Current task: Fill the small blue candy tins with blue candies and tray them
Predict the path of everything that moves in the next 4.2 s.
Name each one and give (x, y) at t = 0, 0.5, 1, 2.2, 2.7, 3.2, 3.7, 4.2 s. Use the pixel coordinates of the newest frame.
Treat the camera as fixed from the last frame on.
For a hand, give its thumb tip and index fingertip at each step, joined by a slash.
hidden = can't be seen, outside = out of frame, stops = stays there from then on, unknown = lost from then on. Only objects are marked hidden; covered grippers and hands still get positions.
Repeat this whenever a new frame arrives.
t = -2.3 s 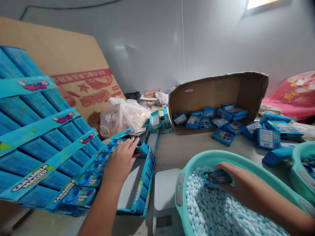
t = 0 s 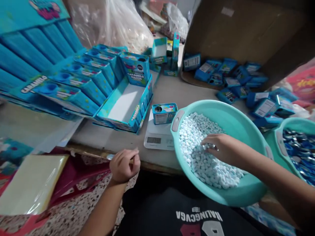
right hand: (203, 146)/(199, 148) (205, 142)/(206, 143) (204, 136)/(201, 136) (160, 106)/(158, 111) (157, 106)/(159, 109) (162, 106)/(162, 112) (163, 107)/(165, 113) (186, 111)/(190, 116)

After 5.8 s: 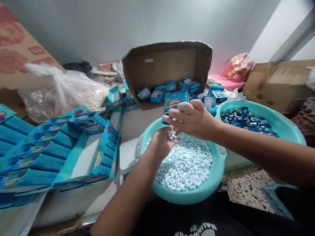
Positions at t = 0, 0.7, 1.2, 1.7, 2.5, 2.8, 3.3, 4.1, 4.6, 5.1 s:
small blue candy tin: (176, 105) (121, 132) (126, 147) (126, 146) (126, 146) (124, 146) (138, 125) (138, 131) (123, 149) (125, 150)
left hand: (174, 125)/(175, 120) (128, 137)/(117, 127) (133, 155)/(120, 147) (112, 201)/(111, 198) (124, 176)/(113, 168) (130, 148)/(106, 138) (145, 137)/(153, 131) (138, 139)/(141, 128) (127, 152)/(120, 146) (118, 181)/(123, 178)
right hand: (175, 120)/(165, 121) (158, 140)/(154, 122) unknown

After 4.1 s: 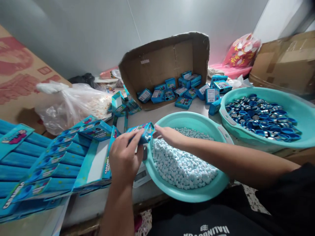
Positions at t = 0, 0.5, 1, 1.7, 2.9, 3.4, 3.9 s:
small blue candy tin: (141, 134) (131, 151) stops
left hand: (142, 141)/(144, 130) (134, 154)/(128, 150) (130, 183)/(134, 179) (127, 186)/(128, 183) (121, 189)/(122, 186) stops
right hand: (154, 125)/(154, 140) (160, 152)/(163, 146) (171, 155)/(171, 155) (175, 158)/(177, 160) (155, 151)/(155, 146) (169, 162)/(169, 166) (165, 146)/(165, 148)

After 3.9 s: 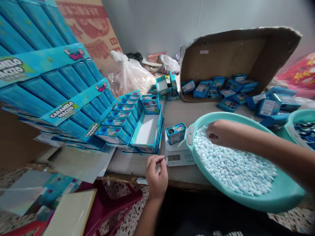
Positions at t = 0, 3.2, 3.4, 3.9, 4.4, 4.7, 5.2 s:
left hand: (162, 160)/(164, 158) (171, 166)/(171, 161) (234, 173)/(224, 157) (231, 166)/(227, 165) (226, 162)/(222, 162) (228, 163)/(231, 158) (189, 131)/(186, 128)

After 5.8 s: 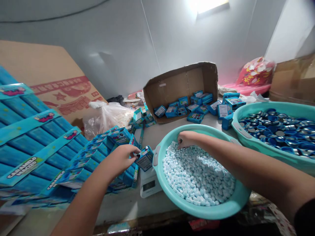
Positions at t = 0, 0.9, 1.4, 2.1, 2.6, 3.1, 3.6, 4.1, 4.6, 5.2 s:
small blue candy tin: (145, 159) (145, 159) (145, 159) (145, 159) (145, 159) (145, 158) (144, 149) (158, 150) (161, 149) (145, 160)
left hand: (137, 156)/(141, 156) (139, 156)/(139, 151) (197, 189)/(201, 187) (183, 181)/(188, 178) (134, 159)/(135, 147) (138, 159)/(138, 158) (147, 153)/(144, 142) (157, 154)/(162, 139) (159, 155)/(162, 142) (145, 160)/(143, 153)

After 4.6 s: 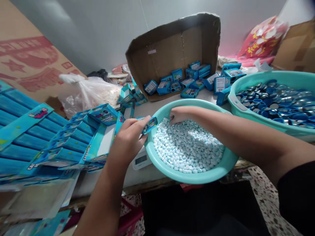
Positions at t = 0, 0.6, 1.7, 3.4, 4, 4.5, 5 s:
small blue candy tin: (149, 125) (133, 137) (124, 141) hidden hidden (100, 114) (103, 116)
left hand: (147, 131)/(150, 117) (133, 136)/(131, 130) (118, 136)/(116, 138) unknown

